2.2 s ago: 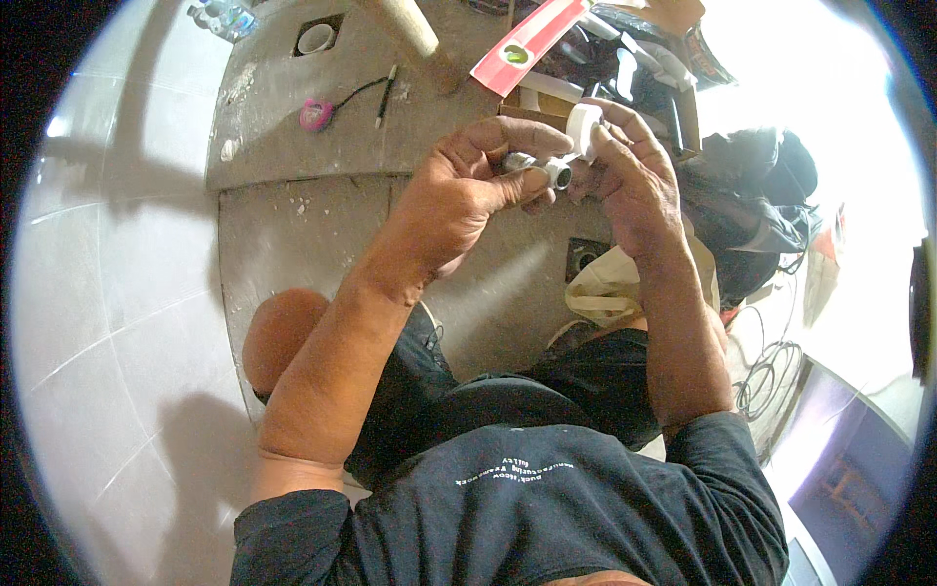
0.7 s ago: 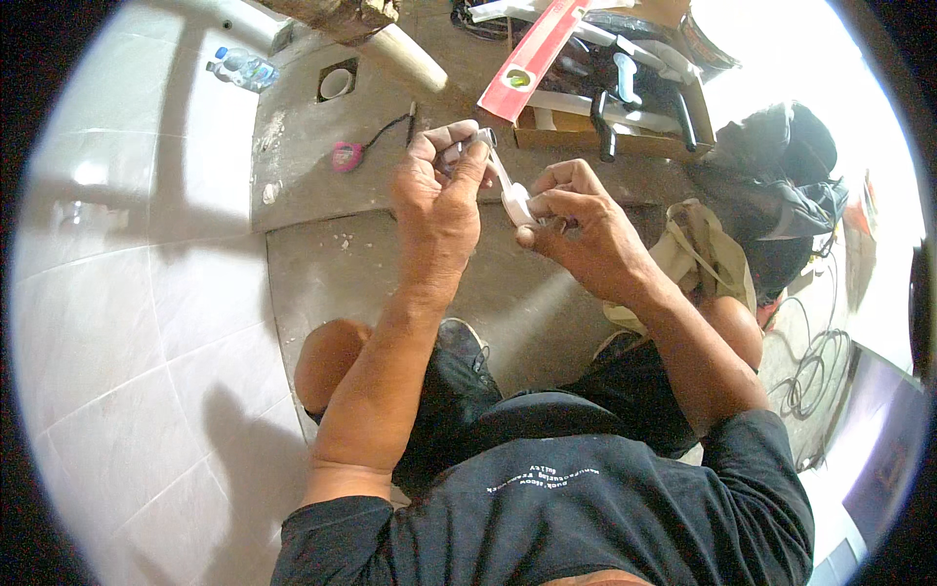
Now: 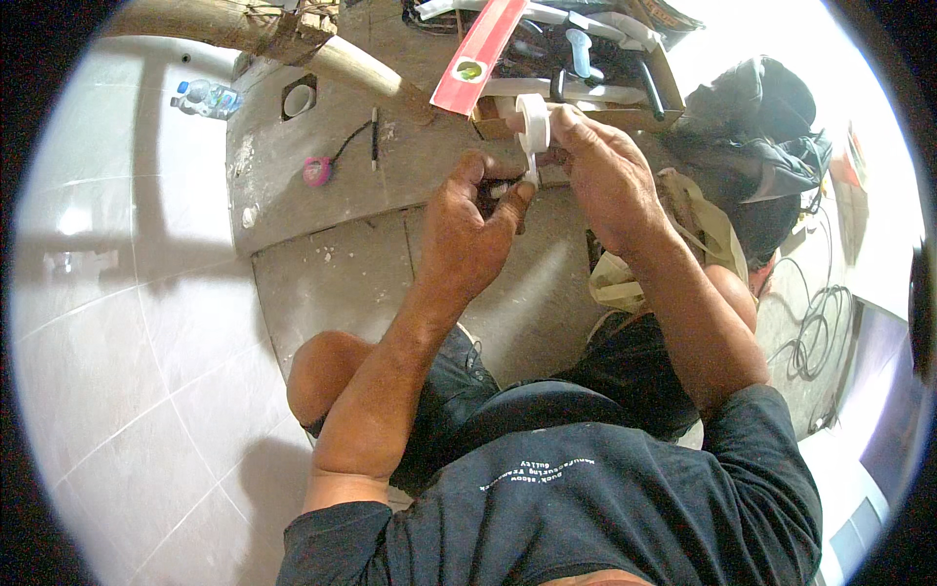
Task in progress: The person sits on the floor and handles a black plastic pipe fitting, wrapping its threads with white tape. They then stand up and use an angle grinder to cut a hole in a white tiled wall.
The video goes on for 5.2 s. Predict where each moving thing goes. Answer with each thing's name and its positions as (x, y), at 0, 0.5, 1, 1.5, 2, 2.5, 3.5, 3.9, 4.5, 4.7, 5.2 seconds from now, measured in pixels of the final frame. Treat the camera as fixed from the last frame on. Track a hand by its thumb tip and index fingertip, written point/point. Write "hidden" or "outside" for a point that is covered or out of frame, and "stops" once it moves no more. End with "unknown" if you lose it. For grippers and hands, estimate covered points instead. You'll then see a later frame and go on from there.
metal threaded pipe fitting: (512, 188) (470, 145) (454, 143) (519, 182) (445, 140) (518, 191) (518, 186) (467, 149) (513, 184) (506, 176) (467, 152)
white thread tape roll: (533, 123) (513, 166) (497, 196) (537, 123) (487, 224) (543, 128) (537, 139) (505, 183) (535, 137) (515, 141) (513, 195)
left hand: (526, 184)/(515, 181) (452, 143)/(461, 124) (448, 140)/(433, 129) (512, 180)/(499, 169) (438, 139)/(426, 136) (508, 188)/(499, 176) (510, 185)/(495, 173) (463, 152)/(448, 148) (504, 184)/(490, 171) (498, 177)/(484, 167) (463, 153)/(446, 147)
right hand: (553, 127)/(519, 132) (517, 198)/(522, 179) (506, 230)/(501, 208) (565, 134)/(526, 123) (497, 260)/(499, 230) (576, 113)/(527, 124) (561, 126)/(519, 143) (519, 223)/(511, 198) (559, 126)/(517, 140) (530, 164)/(513, 158) (530, 224)/(505, 209)

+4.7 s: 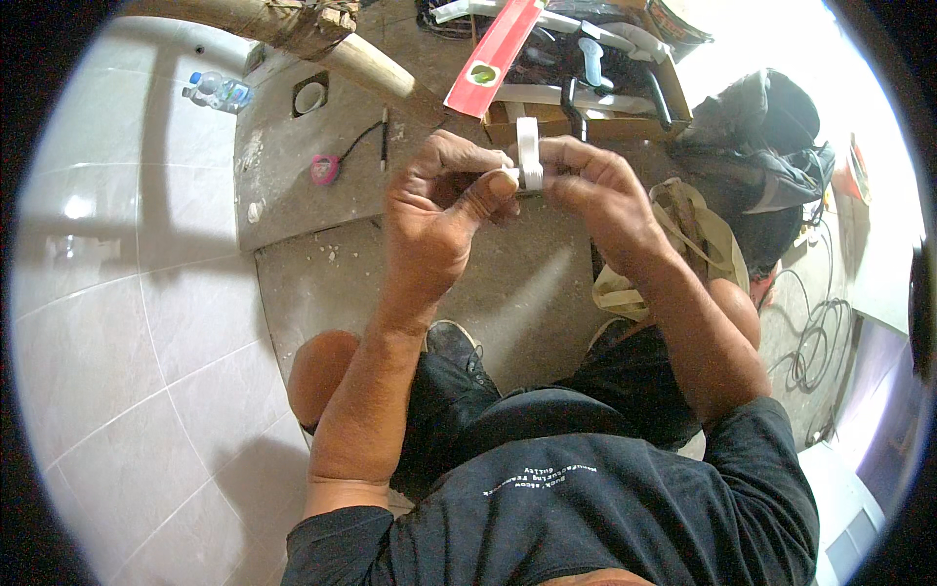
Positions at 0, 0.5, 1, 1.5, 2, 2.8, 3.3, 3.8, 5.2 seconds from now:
metal threaded pipe fitting: (520, 177) (481, 153) (516, 175) (505, 164) (492, 156) (511, 170) (504, 164) (515, 166) (476, 148)
white thread tape roll: (527, 145) (527, 194) (526, 148) (542, 165) (515, 192) (526, 152) (536, 165) (525, 148) (515, 183)
left hand: (512, 177)/(498, 168) (478, 153)/(461, 147) (511, 175)/(496, 163) (505, 169)/(488, 160) (491, 160)/(474, 155) (510, 172)/(491, 160) (506, 170)/(488, 159) (506, 169)/(492, 156) (482, 148)/(472, 156)
right hand: (542, 168)/(524, 161) (544, 222)/(518, 209) (536, 187)/(524, 170) (561, 180)/(529, 179) (531, 221)/(523, 201) (532, 194)/(526, 174) (557, 170)/(524, 181) (535, 186)/(534, 164) (520, 206)/(530, 190)

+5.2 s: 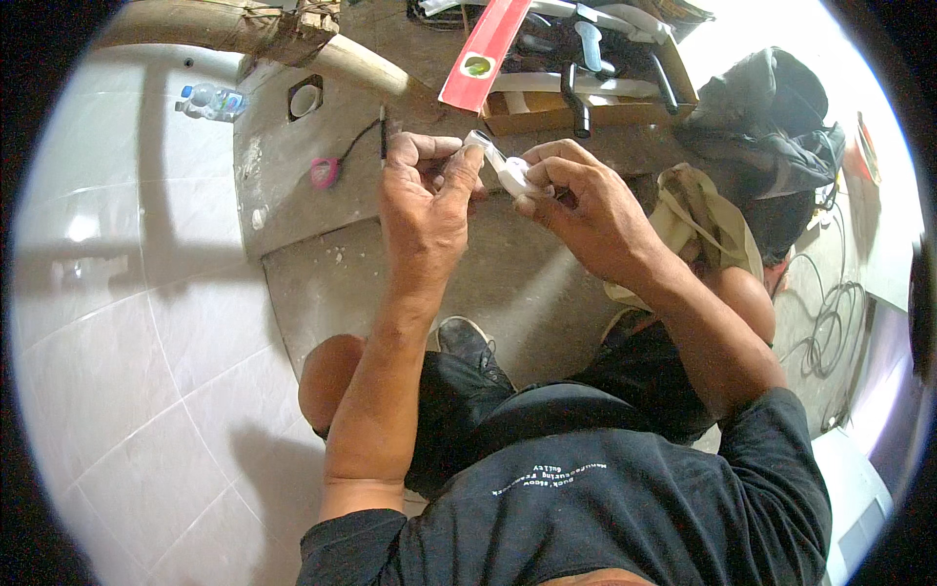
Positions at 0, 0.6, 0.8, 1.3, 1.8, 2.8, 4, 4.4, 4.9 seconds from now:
metal threaded pipe fitting: (473, 145) (536, 187) (539, 187) (511, 170) (493, 183) (516, 221) (566, 396) outside hidden
white thread tape roll: (517, 179) (555, 151) (545, 143) (529, 148) (601, 203) (688, 290) (701, 277) (701, 277) hidden
left hand: (479, 145)/(469, 154) (528, 180)/(510, 195) (535, 183)/(520, 188) (511, 177)/(511, 151) (506, 177)/(497, 164) (537, 218)/(538, 210) (560, 346)/(577, 358) unknown
right hand: (524, 204)/(533, 185) (583, 113)/(528, 146) (575, 138)/(538, 147) (542, 185)/(544, 164) (515, 193)/(522, 180) (691, 298)/(698, 290) (751, 242)/(750, 238) unknown

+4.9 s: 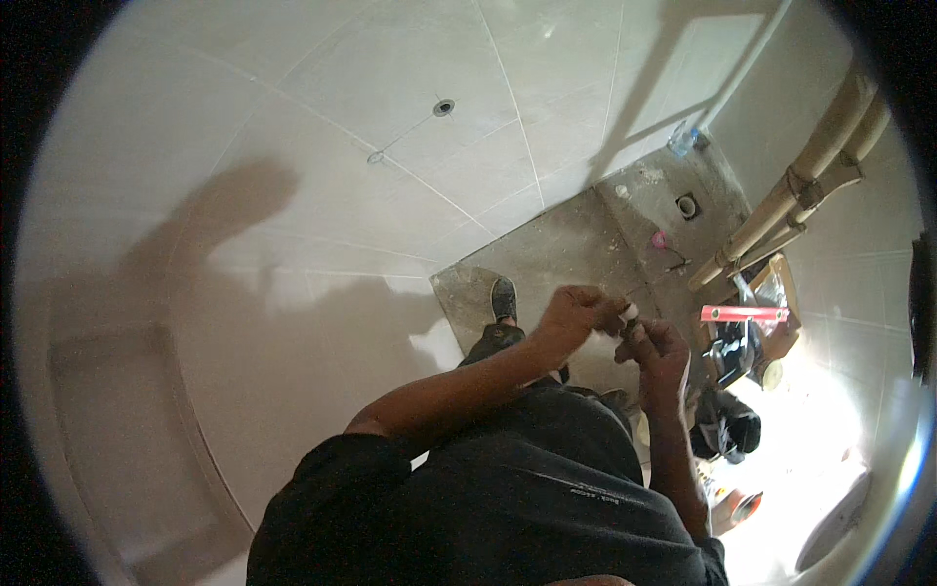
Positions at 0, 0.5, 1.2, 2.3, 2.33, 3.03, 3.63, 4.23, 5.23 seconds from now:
metal threaded pipe fitting: (630, 319) (535, 245) (484, 149) (459, 125) (459, 125) (459, 122) stops
left hand: (614, 296)/(609, 308) (468, 154)/(449, 111) (456, 147)/(464, 149) (449, 124)/(459, 122) (448, 124)/(459, 122) (448, 123)/(457, 122) (442, 122)/(454, 122) (446, 121)/(460, 123) (445, 118)/(462, 121)
right hand: (634, 329)/(635, 323) (537, 251)/(541, 250) (490, 156)/(488, 149) (464, 129)/(471, 137) (464, 128)/(471, 137) (462, 126)/(472, 127) (462, 136)/(469, 123) (452, 128)/(463, 131) (464, 114)/(453, 127)

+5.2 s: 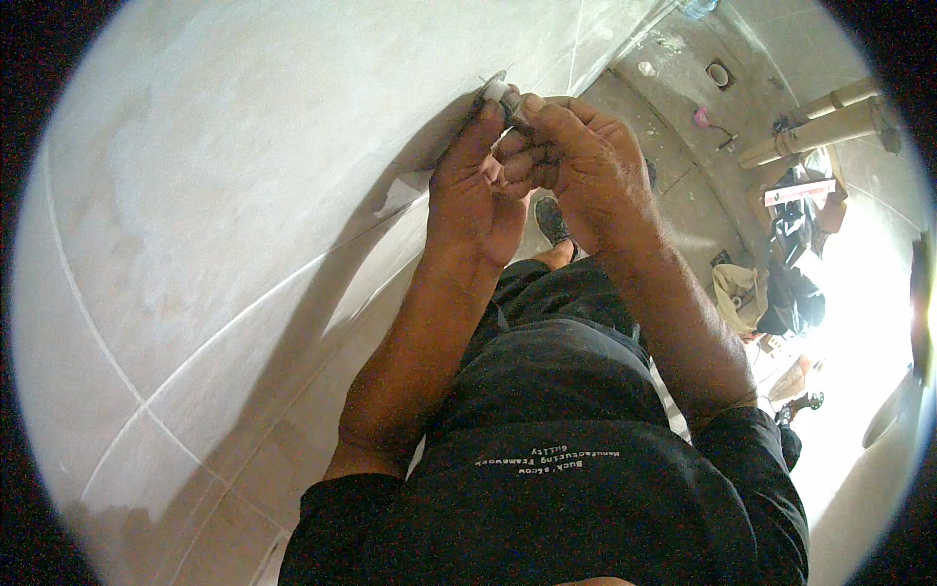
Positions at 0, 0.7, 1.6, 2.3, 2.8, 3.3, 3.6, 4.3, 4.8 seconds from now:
left hand: (484, 106)/(512, 99) (477, 109)/(513, 103) (487, 98)/(509, 92) (494, 200)/(516, 188) (502, 214)/(520, 209) (498, 217)/(514, 211) (494, 216)/(510, 212) (498, 217)/(513, 214) (505, 214)/(519, 211)
right hand: (533, 100)/(508, 120) (544, 98)/(516, 117) (517, 122)/(533, 104) (509, 117)/(517, 116) (523, 96)/(524, 108) (520, 108)/(522, 126) (488, 125)/(509, 117) (512, 101)/(514, 113) (514, 114)/(523, 116)

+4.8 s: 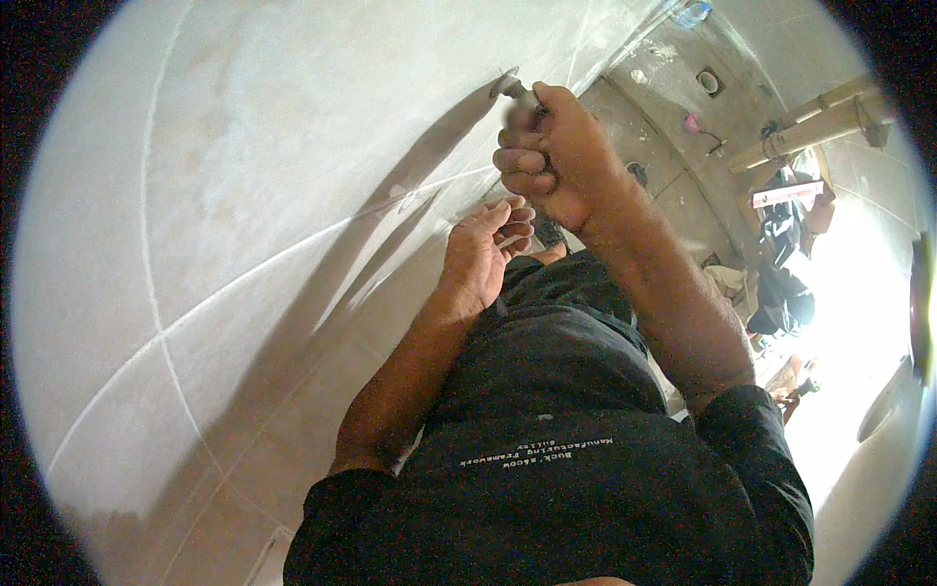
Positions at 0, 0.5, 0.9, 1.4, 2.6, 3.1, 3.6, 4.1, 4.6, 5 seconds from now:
metal threaded pipe fitting: (521, 97) (501, 99) (469, 99) (416, 77) hidden hidden hidden hidden hidden hidden
angle grinder with green disc: (807, 387) (807, 387) (807, 387) (807, 387) (807, 387) (807, 387) (754, 377) (754, 398) (768, 395) (760, 332)
left hand: (505, 204)/(518, 203) (498, 205)/(511, 205) (467, 104)/(498, 101) (419, 66)/(438, 91) (766, 245)/(763, 241) (709, 268)/(711, 248) (709, 272)/(710, 252) (711, 273)/(711, 253) (721, 283)/(721, 267) (762, 340)/(752, 329)
right hand: (519, 104)/(526, 108) (500, 105)/(496, 130) (641, 235)/(643, 227) (685, 327)/(679, 339) (729, 340)/(724, 342) (731, 354)/(724, 381) (760, 364)/(757, 390) (760, 380)/(761, 401) (769, 383)/(764, 391) (752, 336)/(755, 347)

